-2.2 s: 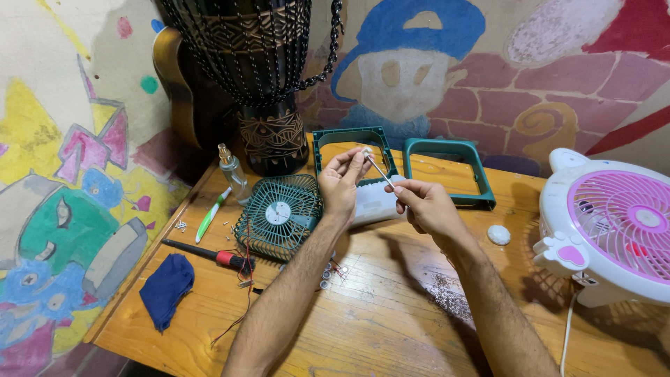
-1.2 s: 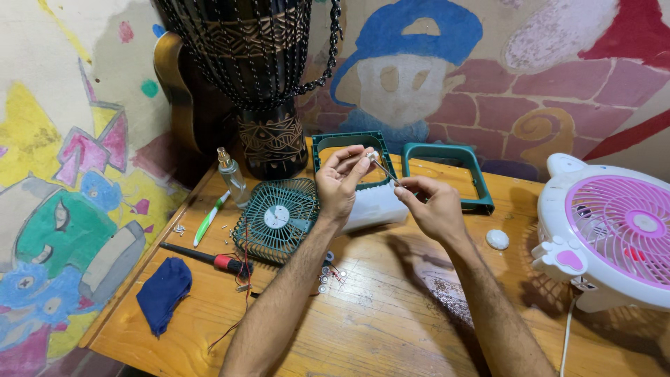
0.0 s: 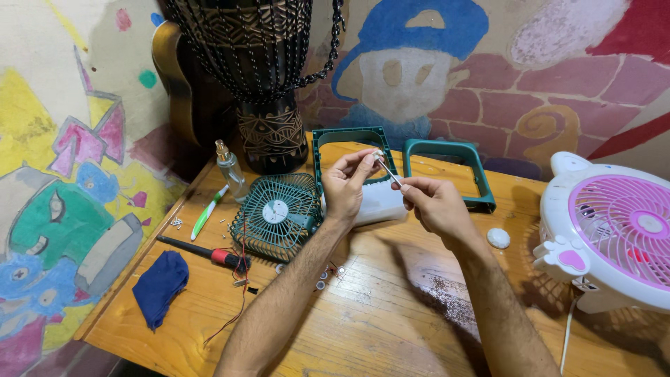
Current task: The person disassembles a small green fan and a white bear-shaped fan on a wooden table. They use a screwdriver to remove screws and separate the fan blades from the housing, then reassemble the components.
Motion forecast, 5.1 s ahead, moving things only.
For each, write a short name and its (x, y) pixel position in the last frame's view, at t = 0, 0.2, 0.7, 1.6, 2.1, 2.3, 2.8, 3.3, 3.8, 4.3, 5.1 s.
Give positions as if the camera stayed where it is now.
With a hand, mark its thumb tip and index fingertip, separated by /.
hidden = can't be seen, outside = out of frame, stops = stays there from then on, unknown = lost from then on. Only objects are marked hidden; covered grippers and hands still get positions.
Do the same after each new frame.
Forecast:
long red-handled screwdriver: (393, 176) (392, 175) (396, 176) (401, 179) (440, 216) (400, 178) (445, 227) (397, 177) (454, 240) (458, 239) (454, 231)
small white motor end cap: (378, 154) (379, 155) (379, 155) (387, 160) (389, 161) (389, 162) (388, 163) (387, 162) (389, 169) (394, 168) (404, 177)
left hand: (368, 157)/(372, 150) (371, 158)/(374, 150) (374, 161)/(369, 147) (381, 166)/(377, 153) (385, 168)/(381, 156) (385, 169)/(382, 157) (384, 170)/(382, 158) (379, 164)/(379, 158) (382, 170)/(382, 165) (391, 172)/(389, 165) (394, 173)/(400, 168)
right hand: (404, 187)/(393, 189) (401, 187)/(396, 187) (402, 188)/(407, 184) (404, 187)/(409, 180) (401, 181)/(401, 182) (400, 186)/(405, 181) (400, 179)/(402, 177) (399, 183)/(401, 178) (402, 185)/(403, 180) (402, 188)/(409, 181) (407, 182)/(413, 173)

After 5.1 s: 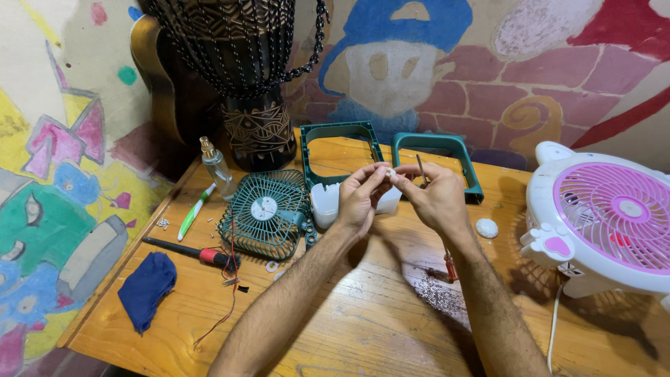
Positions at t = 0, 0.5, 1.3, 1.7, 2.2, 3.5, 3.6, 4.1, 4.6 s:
long red-handled screwdriver: (440, 225) (421, 189) (442, 216) (439, 222) hidden (486, 236) (489, 236) (493, 237) (488, 248)
left hand: (380, 170)/(386, 165) (379, 174)/(385, 165) (384, 176)/(384, 171) (392, 180)/(392, 169) (383, 172)/(387, 164) (378, 171)/(384, 162) (380, 172)/(386, 164) (382, 176)/(385, 167) (387, 183)/(389, 176)
right hand: (393, 177)/(398, 169) (387, 181)/(390, 164) (392, 185)/(391, 162) (403, 176)/(398, 163) (393, 184)/(399, 151) (394, 181)/(394, 172) (396, 181)/(397, 178) (399, 180)/(402, 181) (392, 191)/(399, 173)

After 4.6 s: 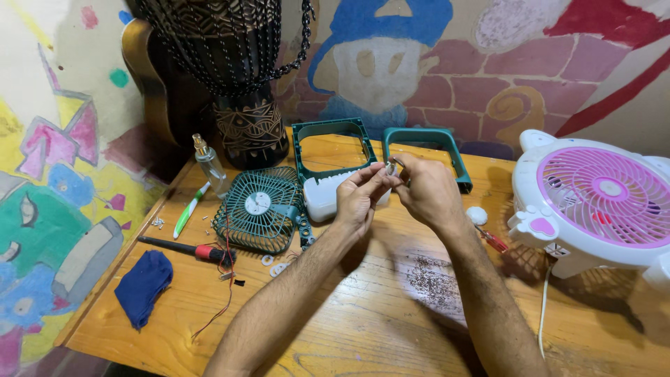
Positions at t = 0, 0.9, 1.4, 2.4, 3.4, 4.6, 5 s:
long red-handled screwdriver: (479, 229) (514, 291) (482, 279) (537, 265) outside outside outside
small white motor end cap: (390, 168) (378, 222) (371, 249) (527, 300) outside outside hidden
left hand: (381, 173)/(383, 166) (359, 255)/(373, 255) (347, 248)/(359, 252) (485, 311)/(482, 307) outside outside outside
right hand: (386, 179)/(391, 162) (393, 235)/(402, 228) (379, 247)/(384, 241) (530, 304)/(533, 290) outside outside outside

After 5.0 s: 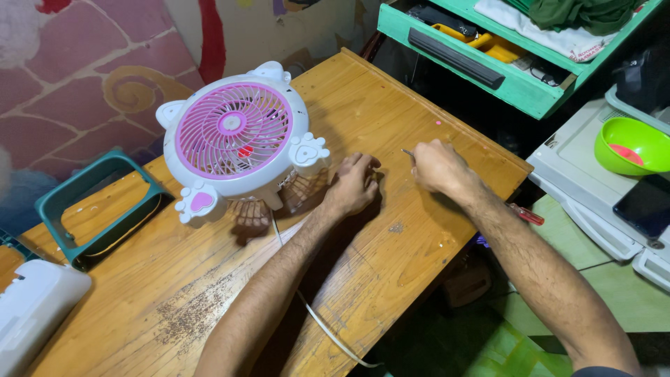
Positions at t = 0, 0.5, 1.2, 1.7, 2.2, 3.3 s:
long red-handled screwdriver: (508, 206) (464, 203) (495, 209) (503, 223) (523, 242) (543, 223)
small white motor end cap: hidden hidden hidden (409, 179) (416, 176) (440, 165)
left hand: (376, 183)/(376, 166) (380, 186)/(383, 182) (398, 188)/(398, 178) (383, 188)/(386, 173) (384, 208)/(382, 202) (434, 197)/(429, 170)
right hand: (416, 172)/(418, 170) (401, 178)/(402, 173) (418, 173)/(422, 171) (410, 169)/(419, 175) (418, 182)/(424, 176) (437, 169)/(445, 163)

